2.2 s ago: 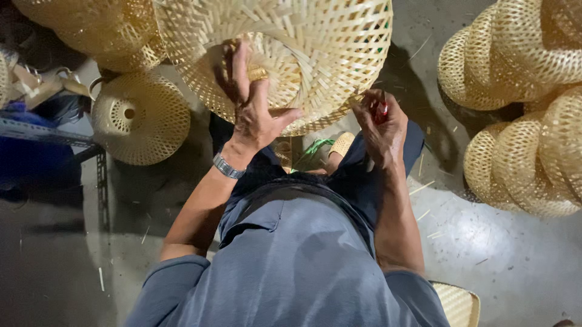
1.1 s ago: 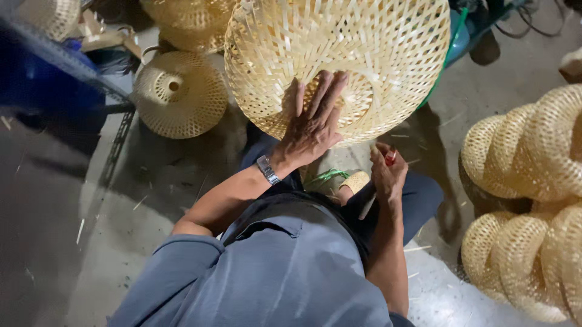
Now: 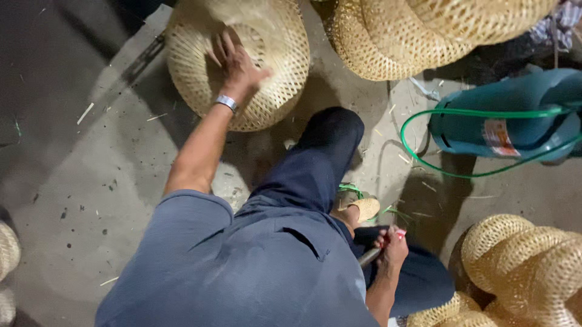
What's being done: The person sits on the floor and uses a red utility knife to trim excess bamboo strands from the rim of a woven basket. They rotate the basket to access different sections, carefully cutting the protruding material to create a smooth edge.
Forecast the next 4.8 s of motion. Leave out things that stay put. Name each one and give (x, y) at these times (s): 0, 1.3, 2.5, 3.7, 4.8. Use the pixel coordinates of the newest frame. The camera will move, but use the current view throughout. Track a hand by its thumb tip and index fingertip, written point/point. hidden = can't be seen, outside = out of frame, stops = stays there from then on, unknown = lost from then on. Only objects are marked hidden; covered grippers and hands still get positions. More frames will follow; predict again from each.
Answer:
round woven bamboo basket: (238, 59) outside stops
red utility knife: (389, 242) (385, 226) outside outside outside
left hand: (270, 71)/(239, 48) (314, 114)/(295, 85) (374, 185)/(382, 152) (452, 186)/(496, 152) (536, 192)/(550, 119)
right hand: (393, 218)/(392, 219) (383, 213)/(379, 216) outside outside (576, 228)/outside

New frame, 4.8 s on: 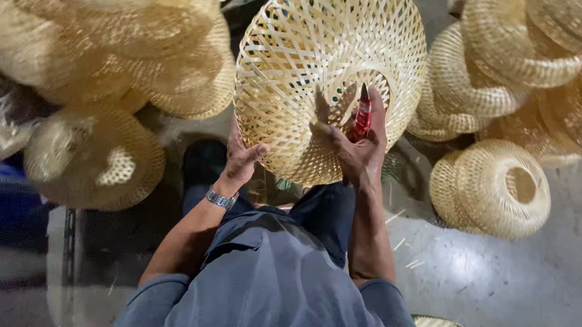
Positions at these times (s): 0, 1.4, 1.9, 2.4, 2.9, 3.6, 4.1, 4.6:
round woven bamboo basket: (331, 86) (251, 124) (238, 137) (241, 144) (241, 143) (240, 142) (243, 140) (229, 143)
red utility knife: (363, 116) (340, 129) (316, 126) (315, 125) (314, 123) (312, 123) (317, 122) (329, 116)
left hand: (268, 150)/(254, 100) (167, 134)/(183, 117) (145, 149)/(161, 130) (146, 155)/(165, 140) (220, 172)/(191, 136) (209, 163)/(202, 142) (214, 167)/(207, 142) (227, 177)/(209, 147)
right hand: (325, 132)/(368, 97) (337, 135)/(323, 137) (312, 132)/(302, 132) (308, 130)/(300, 132) (308, 131)/(298, 127) (303, 131)/(296, 126) (309, 131)/(308, 129) (337, 103)/(327, 94)

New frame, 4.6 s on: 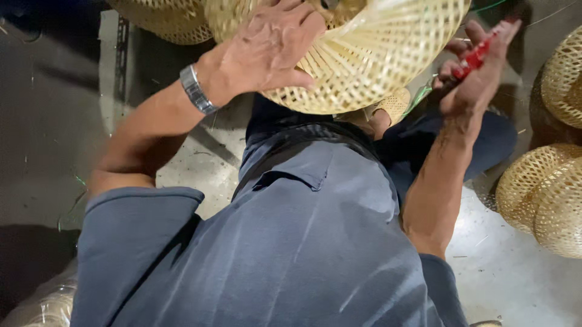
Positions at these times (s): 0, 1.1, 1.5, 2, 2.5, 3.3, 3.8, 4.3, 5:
round woven bamboo basket: (341, 41) (307, 46) (306, 48) (309, 47) (308, 47) (309, 47) (314, 48) (332, 47) (333, 50)
red utility knife: (473, 58) (375, 103) (373, 101) (386, 102) (378, 95) hidden hidden (398, 103) (444, 123)
left hand: (309, 87)/(308, 34) (352, 102)/(341, 55) (350, 102)/(338, 59) (351, 97)/(338, 50) (351, 99)/(337, 48) (349, 100)/(334, 52) (351, 89)/(333, 55) (350, 75)/(336, 52) (338, 74)/(335, 42)
right hand: (509, 43)/(489, 22) (358, 107)/(400, 61) (357, 101)/(395, 57) (376, 93)/(395, 64) (362, 95)/(409, 56) (364, 98)/(374, 65) (380, 91)/(388, 66) (382, 114)/(400, 55) (379, 116)/(357, 90)

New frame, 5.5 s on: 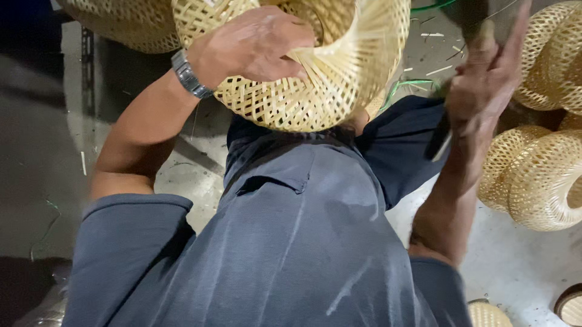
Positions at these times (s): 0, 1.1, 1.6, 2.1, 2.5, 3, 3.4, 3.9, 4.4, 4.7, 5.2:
round woven bamboo basket: (296, 50) (304, 36) (303, 30) (282, 5) (283, 0) (301, 10) (303, 12) (311, 9) (291, 18) (287, 25) (287, 24)
red utility knife: (447, 127) (404, 79) (407, 83) (411, 89) (425, 69) (416, 53) (414, 65) (421, 82) (393, 126) (391, 83) (390, 92)
right hand: (481, 40)/(462, 48) (387, 80)/(385, 67) (393, 80)/(390, 62) (403, 80)/(397, 73) (403, 60)/(412, 44) (392, 55)/(393, 33) (388, 70)/(392, 43) (432, 74)/(413, 50) (408, 67)/(408, 38) (389, 68)/(383, 43) (360, 88)/(403, 42)

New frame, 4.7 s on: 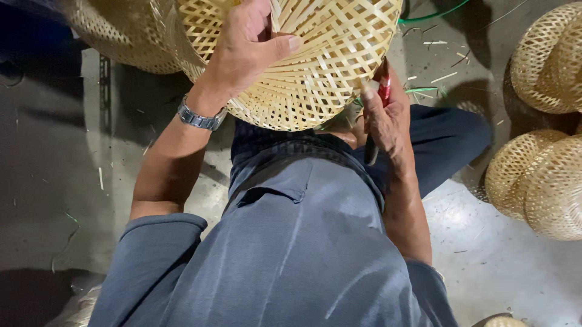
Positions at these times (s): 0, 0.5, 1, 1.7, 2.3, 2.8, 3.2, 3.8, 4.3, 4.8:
round woven bamboo basket: (277, 47) (277, 46) (274, 48) (275, 44) (287, 43) (296, 32) (283, 16) (256, 5) (256, 8) (263, 13)
red utility knife: (384, 91) (382, 99) (360, 87) (330, 99) (409, 71) (405, 85) (407, 90) (403, 83) (398, 83) (411, 77)
left hand: (299, 42)/(302, 19) (299, 43)/(299, 13) (303, 46)/(303, 16) (306, 55)/(311, 16) (316, 77)/(320, 52) outside outside outside outside/(259, 13) (282, 4)/(253, 17)
right hand: (379, 78)/(373, 53) (353, 98)/(390, 52) (338, 95)/(368, 38) (310, 112)/(337, 50) (381, 78)/(391, 42) (373, 90)/(394, 47) (421, 75)/(405, 54) (396, 74)/(396, 55) (371, 77)/(389, 47) (383, 66)/(399, 36)

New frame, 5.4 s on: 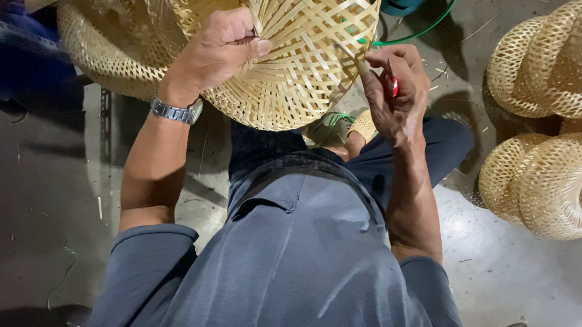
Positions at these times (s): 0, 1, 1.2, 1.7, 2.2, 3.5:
round woven bamboo basket: (266, 47) (269, 60) (268, 60) (271, 61) (267, 61) (273, 43)
red utility knife: (392, 87) (363, 103) (362, 103) (363, 106) (347, 110) (380, 100)
left hand: (271, 45)/(253, 51) (263, 45)/(242, 46) (262, 43)/(238, 44) (266, 47)/(241, 48) (266, 49)/(244, 53) outside
right hand: (363, 69)/(369, 54) (352, 104)/(350, 73) (356, 106)/(350, 75) (345, 105)/(345, 73) (349, 104)/(348, 75) (350, 90)/(392, 55)

